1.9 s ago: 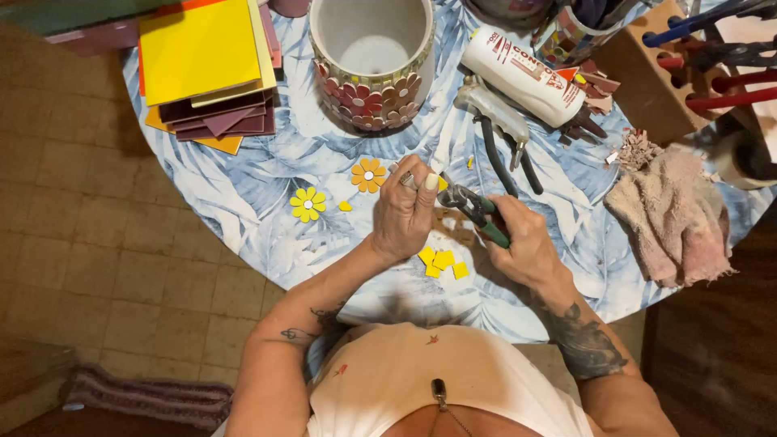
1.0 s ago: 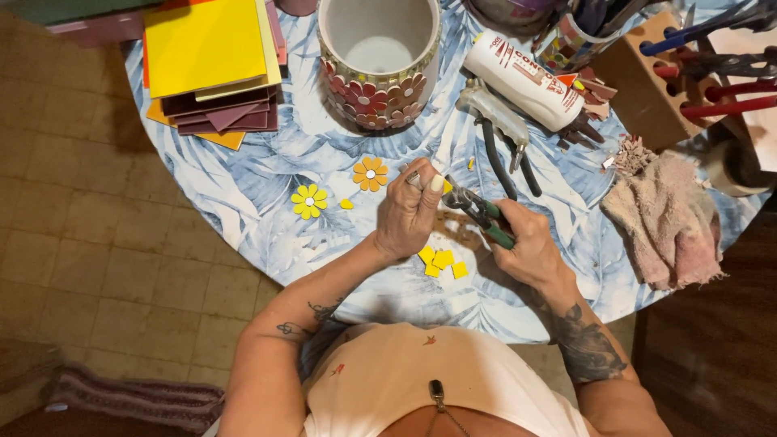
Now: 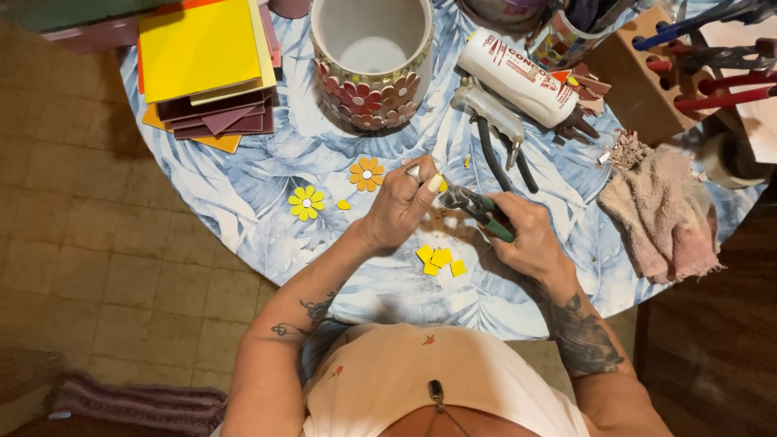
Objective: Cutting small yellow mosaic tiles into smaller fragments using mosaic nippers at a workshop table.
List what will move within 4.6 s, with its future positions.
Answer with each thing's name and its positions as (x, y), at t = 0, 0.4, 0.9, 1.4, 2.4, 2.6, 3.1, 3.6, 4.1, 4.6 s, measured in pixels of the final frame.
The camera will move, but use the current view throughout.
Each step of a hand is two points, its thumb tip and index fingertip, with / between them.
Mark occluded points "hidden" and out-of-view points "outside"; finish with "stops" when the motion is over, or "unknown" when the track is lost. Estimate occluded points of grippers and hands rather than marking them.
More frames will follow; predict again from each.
small yellow petal-shaped tile: (442, 186) (443, 188) (442, 188) (443, 190) (442, 192) (442, 193) (442, 194) (440, 194) (438, 199) (438, 201)

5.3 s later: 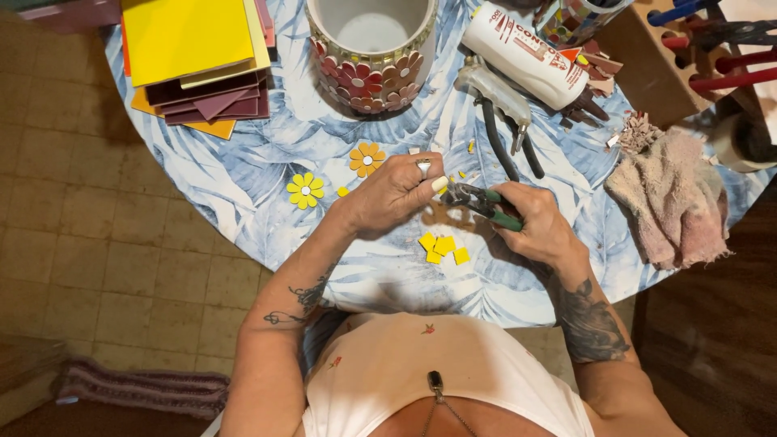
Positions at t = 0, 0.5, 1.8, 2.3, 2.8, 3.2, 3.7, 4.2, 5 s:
small yellow petal-shaped tile: (442, 189) (443, 183) (450, 158) (453, 159) (453, 163) (450, 164) (449, 169) (449, 174) (448, 178)
left hand: (439, 169)/(440, 192) (442, 171)/(436, 191) (443, 161)/(443, 151) (444, 160)/(445, 154) (444, 160)/(445, 156) (442, 162)/(445, 158) (439, 163)/(444, 180) (443, 169)/(444, 184) (444, 172)/(440, 186)
right hand: (491, 213)/(486, 202) (498, 210)/(491, 195) (496, 203)/(495, 184) (495, 203)/(495, 185) (497, 199)/(495, 189) (498, 202)/(495, 188) (495, 209)/(496, 187) (494, 211)/(493, 190) (496, 211)/(494, 194)

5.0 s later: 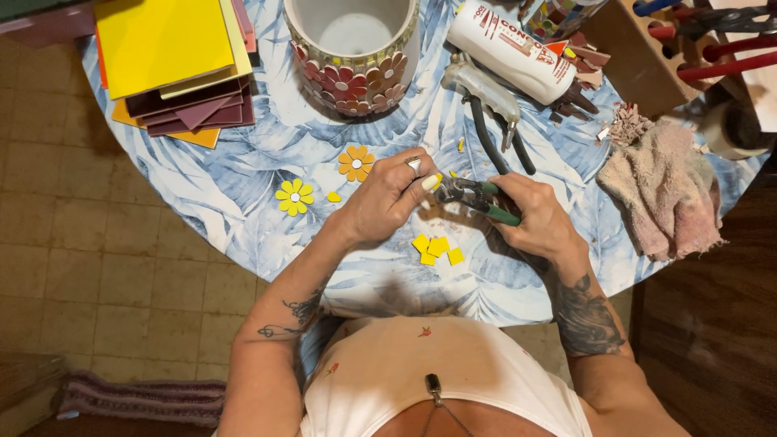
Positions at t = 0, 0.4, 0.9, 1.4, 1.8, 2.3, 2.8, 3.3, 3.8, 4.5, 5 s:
green-handled mosaic nippers: (472, 195) (473, 197) (474, 196) (520, 181) (521, 196) (525, 193) (504, 211) (509, 205) (504, 204) (472, 192) (470, 194)
small yellow petal-shaped tile: (437, 181) (438, 183) (438, 182) (453, 184) (474, 209) (474, 211) (464, 209) (462, 211) (465, 207) (435, 178) (434, 181)
left hand: (433, 175)/(430, 190) (433, 173)/(431, 191) (431, 174)/(434, 191) (443, 189)/(447, 199) (465, 215)/(462, 221) (466, 214)/(471, 227) (457, 198)/(461, 218) (459, 194)/(455, 219) (457, 198)/(462, 221) (427, 165)/(423, 190) (429, 168)/(426, 189)
right hand: (489, 211)/(486, 193) (486, 211)/(487, 195) (490, 207)/(492, 201) (483, 204)/(486, 189) (473, 219)/(484, 193) (471, 222)/(485, 187) (468, 227)/(473, 198) (461, 217)/(479, 189) (465, 214)/(478, 186) (492, 209)/(484, 189) (486, 210)/(483, 188)

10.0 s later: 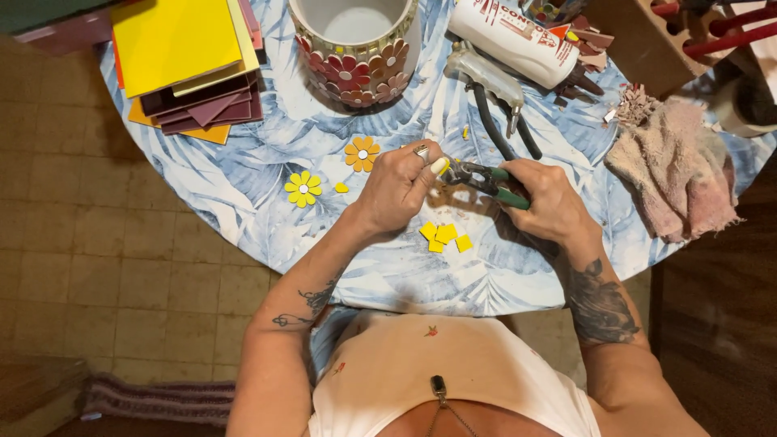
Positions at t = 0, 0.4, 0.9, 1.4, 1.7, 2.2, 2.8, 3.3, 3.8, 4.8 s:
green-handled mosaic nippers: (483, 180) (482, 179) (483, 180) (503, 153) (503, 151) (524, 179) (500, 195) (504, 169) (485, 177) (485, 180)
small yellow petal-shaped tile: (444, 166) (443, 167) (442, 168) (442, 158) (442, 162) (478, 178) (463, 169) (449, 161) (449, 164) (448, 168)
left hand: (437, 159)/(439, 175) (433, 158)/(436, 175) (433, 158)/(438, 178) (431, 153)/(437, 173) (424, 151)/(439, 172) (453, 179)/(480, 194) (476, 195)/(467, 222) (441, 154)/(436, 196) (442, 160)/(428, 194) (440, 164)/(426, 193)
right hand: (496, 196)/(498, 179) (495, 196)/(496, 181) (501, 191)/(502, 187) (510, 177)/(512, 164) (507, 178)/(512, 160) (481, 183)/(496, 170) (484, 200)/(487, 178) (510, 182)/(509, 163) (505, 195)/(498, 173) (504, 193)/(496, 176)

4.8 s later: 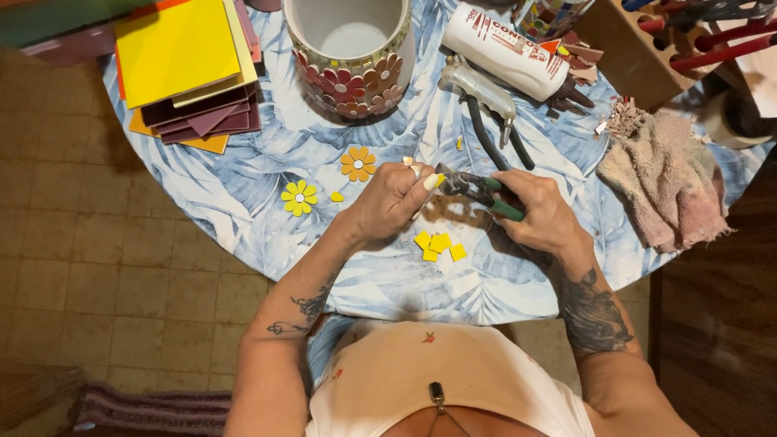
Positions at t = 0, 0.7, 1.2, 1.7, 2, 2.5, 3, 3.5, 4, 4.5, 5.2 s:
green-handled mosaic nippers: (477, 191) (510, 168) (509, 175) (504, 165) (502, 167) (503, 167) (502, 167) (527, 169) (555, 225) (539, 218) (530, 200)
small yellow petal-shaped tile: (439, 180) (380, 207) (344, 223) (342, 221) (334, 217) stops
left hand: (432, 175)/(419, 203) (387, 229)/(375, 246) (339, 228)/(316, 222) (334, 230)/(320, 225) (329, 224)/(307, 221) (328, 220)/(313, 221) (330, 219)/(313, 218) (352, 229)/(342, 209) (449, 247)/(434, 182) (395, 244)/(410, 233) (446, 268)/(450, 267)
right hand: (496, 204)/(488, 186) (507, 188)/(512, 162) (500, 190)/(506, 166) (501, 186)/(502, 175) (498, 185)/(501, 172) (500, 188)/(505, 166) (500, 188)/(505, 167) (514, 186)/(514, 177) (518, 241)/(516, 222) (514, 242)/(506, 223) (514, 241)/(501, 221)

